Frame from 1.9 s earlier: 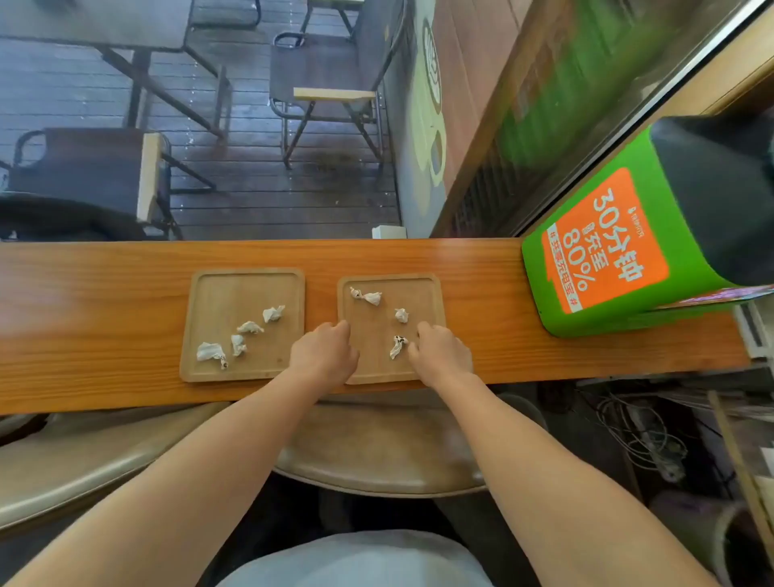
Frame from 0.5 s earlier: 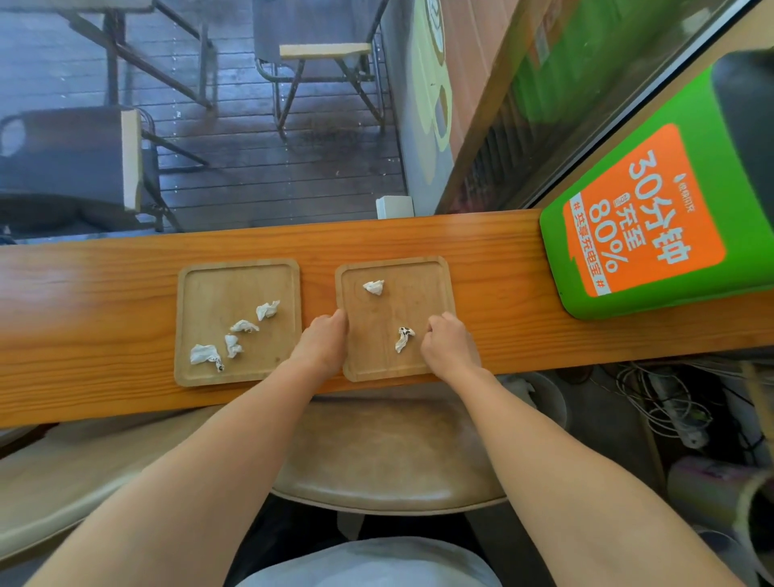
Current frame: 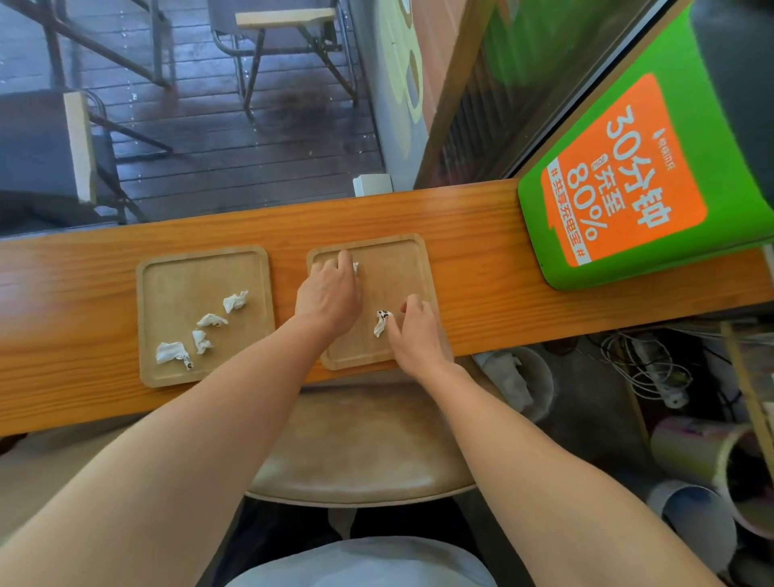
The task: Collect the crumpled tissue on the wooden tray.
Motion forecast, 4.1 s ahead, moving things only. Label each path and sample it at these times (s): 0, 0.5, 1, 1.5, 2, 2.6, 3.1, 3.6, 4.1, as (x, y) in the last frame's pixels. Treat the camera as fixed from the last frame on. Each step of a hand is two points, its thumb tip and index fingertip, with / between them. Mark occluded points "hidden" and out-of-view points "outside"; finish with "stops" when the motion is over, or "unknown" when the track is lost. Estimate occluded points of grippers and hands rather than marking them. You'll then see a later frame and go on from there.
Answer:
crumpled white tissue: (173, 353) (173, 353) (173, 353) (173, 353) (179, 350) (195, 348) hidden hidden hidden
crumpled white tissue: (235, 301) (235, 301) (235, 301) (235, 301) (230, 303) (239, 304) (258, 312) hidden hidden
left hand: (354, 271)/(347, 269) (340, 273)/(344, 279) (245, 337)/(253, 339) (175, 363)/(173, 371) (165, 350)/(147, 343) (191, 343)/(164, 338) (180, 375)/(180, 371) (164, 389)/(178, 387) (174, 358)/(175, 379)
right hand: (390, 315)/(402, 316) (386, 319)/(393, 323) (357, 309)/(359, 312) (253, 314)/(268, 315) (238, 298)/(224, 296) (232, 301)/(232, 291) (241, 314)/(254, 319) (258, 328)/(256, 340) (226, 327)/(230, 335)

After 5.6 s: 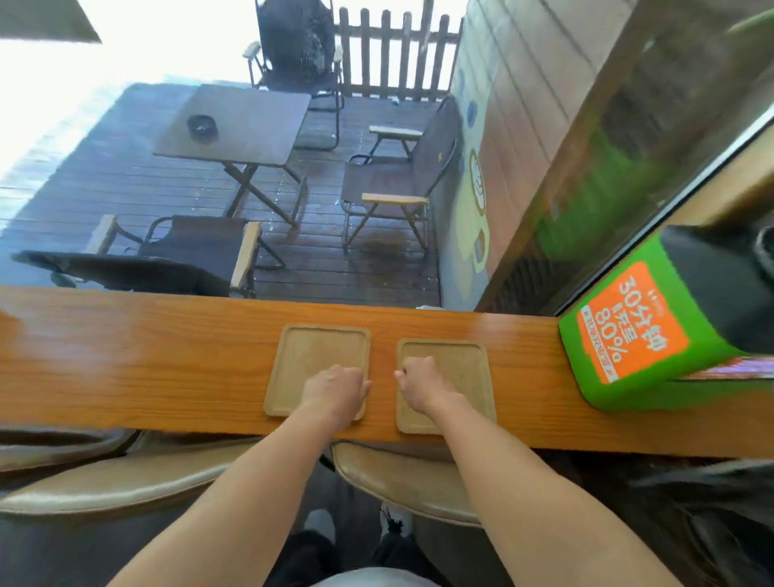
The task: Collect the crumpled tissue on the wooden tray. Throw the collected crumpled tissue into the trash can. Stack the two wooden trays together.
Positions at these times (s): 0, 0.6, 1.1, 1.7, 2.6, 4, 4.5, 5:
left hand: (370, 376)/(354, 391) (504, 453)/(485, 465) outside outside (616, 540)/(604, 536) (593, 531)/(590, 519) (677, 552)/(656, 537) (486, 419)/(473, 411)
right hand: (400, 369)/(404, 378) (574, 505)/(568, 520) outside outside outside (624, 568)/(620, 566) outside (558, 441)/(563, 454)

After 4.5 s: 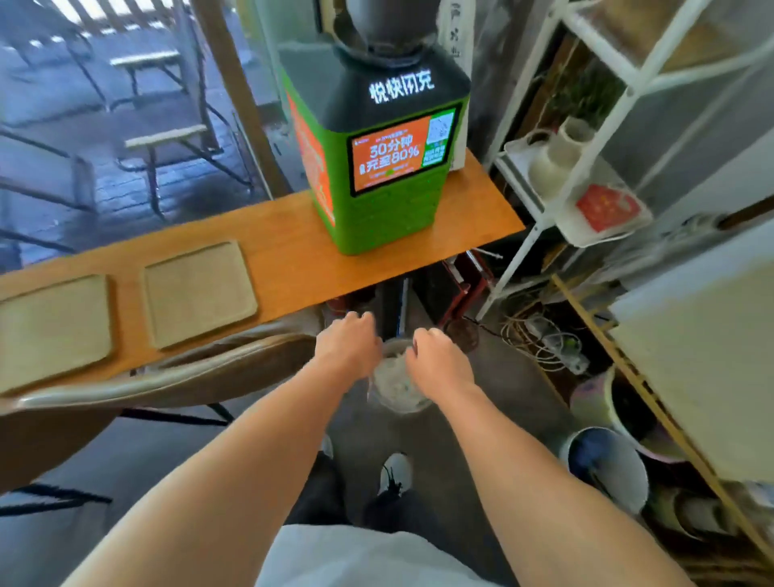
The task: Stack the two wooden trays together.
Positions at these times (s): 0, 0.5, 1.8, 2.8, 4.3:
square wooden tray: (198, 293) (198, 293) (198, 293) (205, 302) (73, 318)
left hand: (375, 332)/(366, 330) (134, 290)/(136, 290) (142, 301)/(141, 307) (152, 302)/(150, 329) outside/(8, 344)
right hand: (413, 343)/(417, 350) (209, 280)/(223, 291) (202, 268)/(209, 276) (240, 278)/(263, 288) (93, 289)/(131, 302)

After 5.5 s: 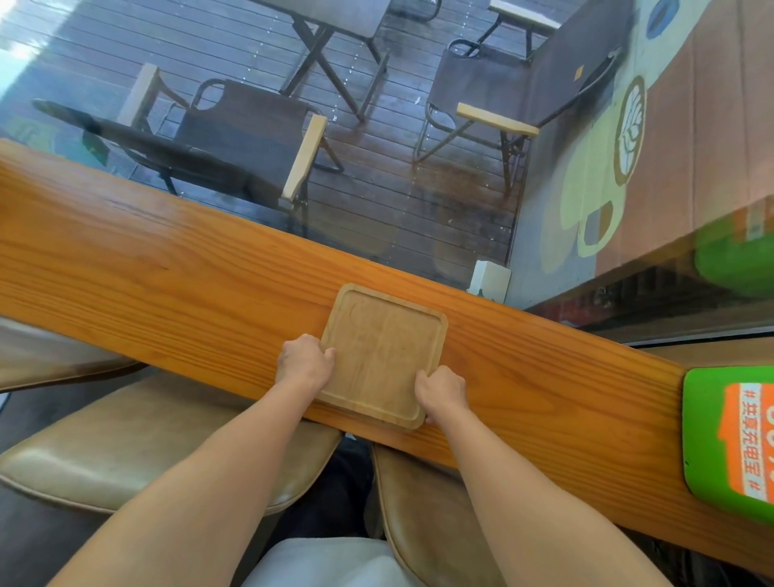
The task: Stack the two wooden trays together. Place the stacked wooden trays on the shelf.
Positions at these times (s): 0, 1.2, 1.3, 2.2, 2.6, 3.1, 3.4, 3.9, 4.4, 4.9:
square wooden tray: (380, 353) (418, 387) (422, 390) (461, 388) (495, 385) (567, 495) outside outside outside outside
square wooden tray: (377, 359) (417, 393) (421, 397) (460, 395) (493, 393) (562, 502) outside outside outside outside
left hand: (330, 345)/(314, 350) (387, 366)/(350, 383) (391, 368)/(353, 385) (434, 377)/(405, 368) (455, 354)/(416, 349) (540, 428)/(507, 415) (651, 580)/(586, 540) outside outside outside
right hand: (426, 371)/(433, 380) (457, 390)/(479, 402) (460, 392)/(486, 402) (499, 395)/(500, 387) (559, 374)/(559, 366) (670, 526)/(641, 502) outside outside outside outside

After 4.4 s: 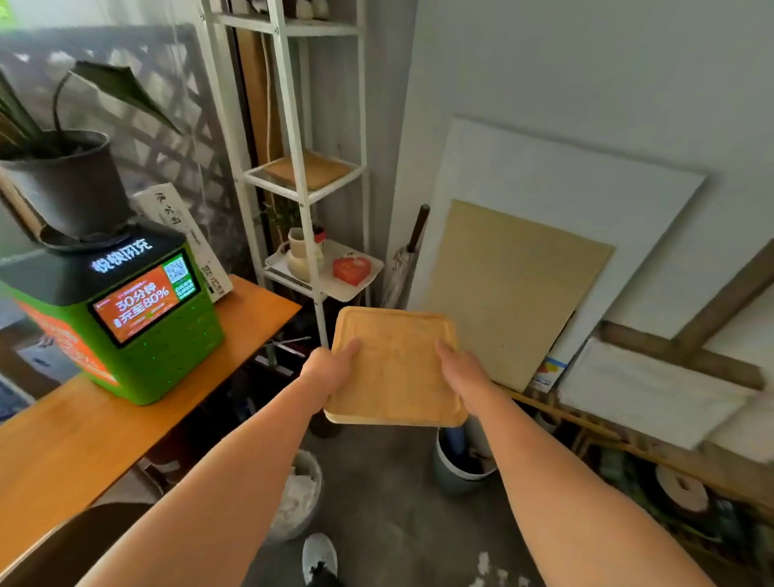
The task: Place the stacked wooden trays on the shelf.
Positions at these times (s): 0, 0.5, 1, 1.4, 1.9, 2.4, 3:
square wooden tray: (395, 366) (371, 234) (360, 159) (327, 154) (311, 165) (310, 169) (315, 157)
square wooden tray: (394, 372) (370, 239) (361, 162) (328, 157) (313, 167) (312, 171) (317, 160)
left hand: (358, 333)/(336, 354) (338, 206)/(324, 228) (325, 147)/(321, 162) (301, 151)/(302, 152) (289, 163)/(290, 164) (285, 167)/(287, 174) (309, 153)/(293, 153)
right hand: (438, 336)/(446, 353) (401, 208)/(409, 231) (373, 137)/(385, 154) (333, 141)/(338, 152) (314, 151)/(317, 162) (313, 153)/(317, 162) (328, 151)/(331, 154)

